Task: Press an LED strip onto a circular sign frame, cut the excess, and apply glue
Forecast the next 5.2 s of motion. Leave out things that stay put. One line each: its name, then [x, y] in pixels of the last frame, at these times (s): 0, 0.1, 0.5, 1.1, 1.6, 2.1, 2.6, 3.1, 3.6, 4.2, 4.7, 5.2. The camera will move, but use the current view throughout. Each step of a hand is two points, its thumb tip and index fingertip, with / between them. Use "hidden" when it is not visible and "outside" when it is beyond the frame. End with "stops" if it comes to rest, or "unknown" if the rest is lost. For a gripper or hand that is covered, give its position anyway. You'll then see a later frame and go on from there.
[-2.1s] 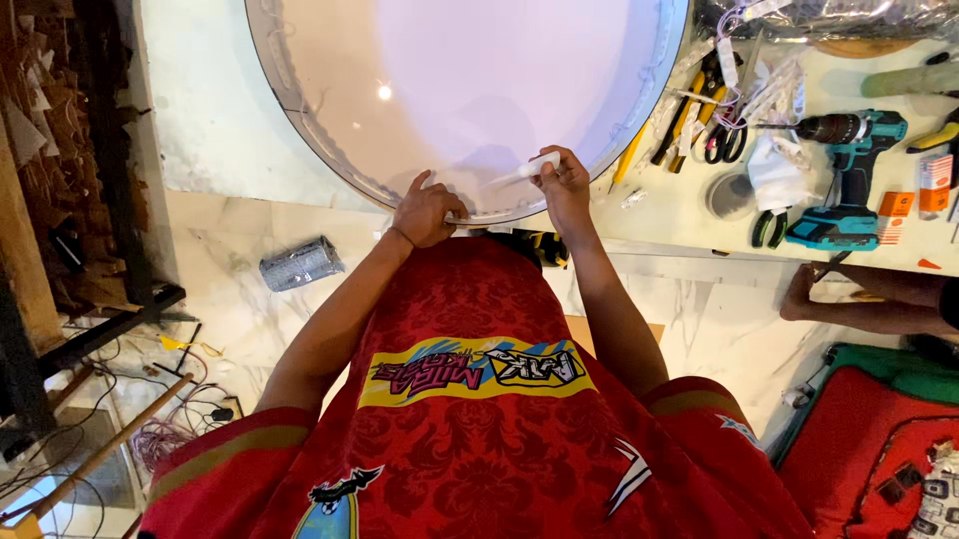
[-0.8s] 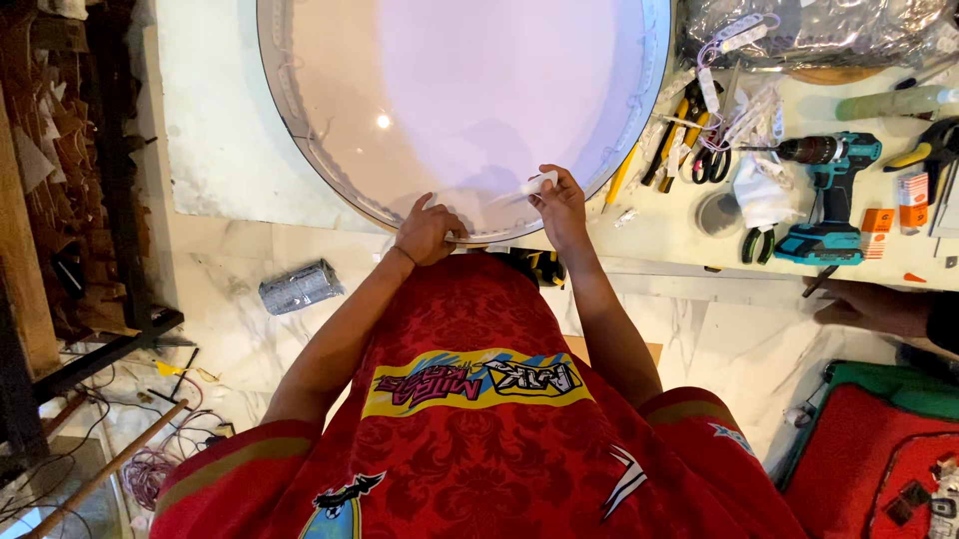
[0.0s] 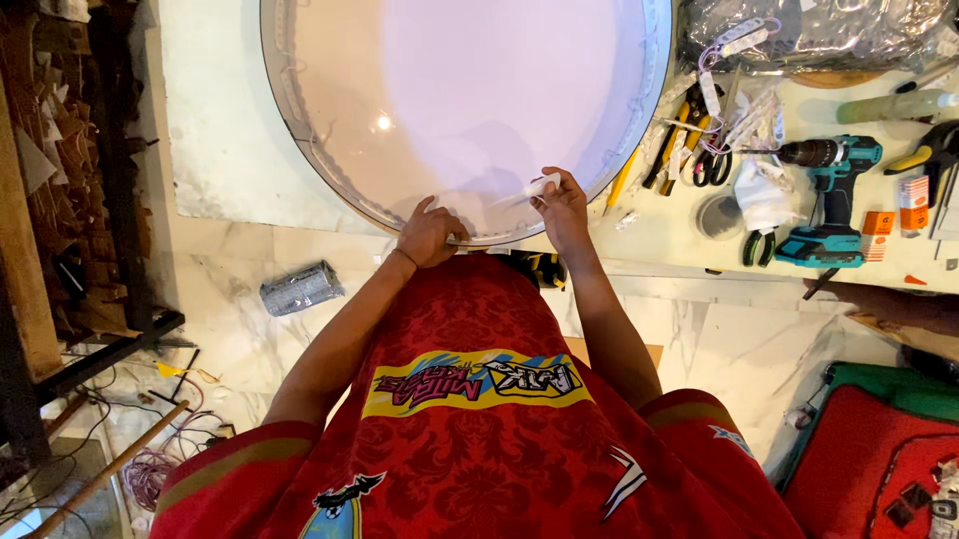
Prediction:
small white glue bottle: [542, 184] [542, 184] [542, 184] [543, 184] [544, 183] [542, 183] [542, 184] [541, 184] [541, 183] [542, 183] [557, 164] [526, 178]
left hand: [456, 248]/[462, 242] [456, 249]/[462, 241] [454, 249]/[462, 241] [455, 248]/[461, 240] [456, 246]/[462, 241] [455, 247]/[461, 241] [456, 247]/[461, 241] [455, 246]/[462, 241] [455, 245]/[461, 240] [454, 248]/[459, 240] [455, 244]/[460, 238] [435, 233]/[438, 235]
right hand: [550, 179]/[544, 169] [550, 179]/[544, 169] [550, 179]/[544, 169] [549, 179]/[543, 168] [550, 179]/[544, 168] [549, 179]/[544, 169] [549, 179]/[543, 169] [550, 177]/[543, 168] [550, 176]/[543, 167] [550, 177]/[543, 166] [568, 157]/[561, 149] [537, 169]/[532, 163]

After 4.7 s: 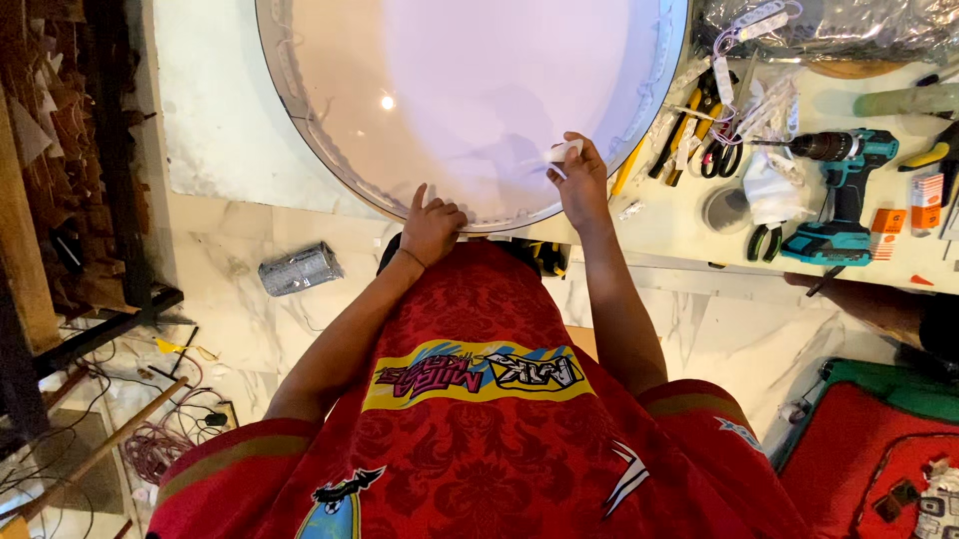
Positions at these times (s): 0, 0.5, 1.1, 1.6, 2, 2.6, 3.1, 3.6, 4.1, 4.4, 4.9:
small white glue bottle: [562, 151] [529, 165] [497, 166] [490, 169] [484, 173] [481, 177] stops
left hand: [455, 230]/[460, 225] [435, 219]/[437, 221] [425, 226]/[430, 220] stops
right hand: [573, 145]/[567, 135] [541, 156]/[536, 149] [492, 161]/[496, 150] [486, 170]/[488, 158] [478, 177]/[482, 163] [475, 181]/[477, 166] [474, 182]/[477, 167] stops

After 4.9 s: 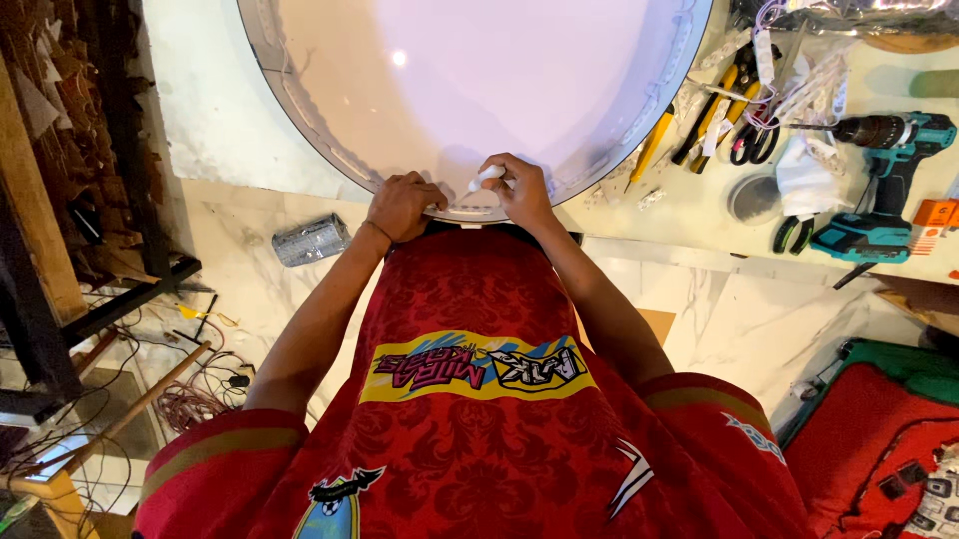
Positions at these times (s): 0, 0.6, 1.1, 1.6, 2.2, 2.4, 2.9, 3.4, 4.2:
small white glue bottle: [487, 175] [486, 176] [488, 175] [488, 176] [501, 163] [507, 160] [537, 148] [536, 157] [524, 183]
right hand: [480, 180]/[482, 168] [479, 181]/[482, 168] [480, 181]/[482, 168] [480, 182]/[483, 168] [496, 166]/[500, 151] [506, 161]/[509, 148] [549, 142]/[544, 127] [521, 170]/[532, 137] [495, 167]/[500, 189]

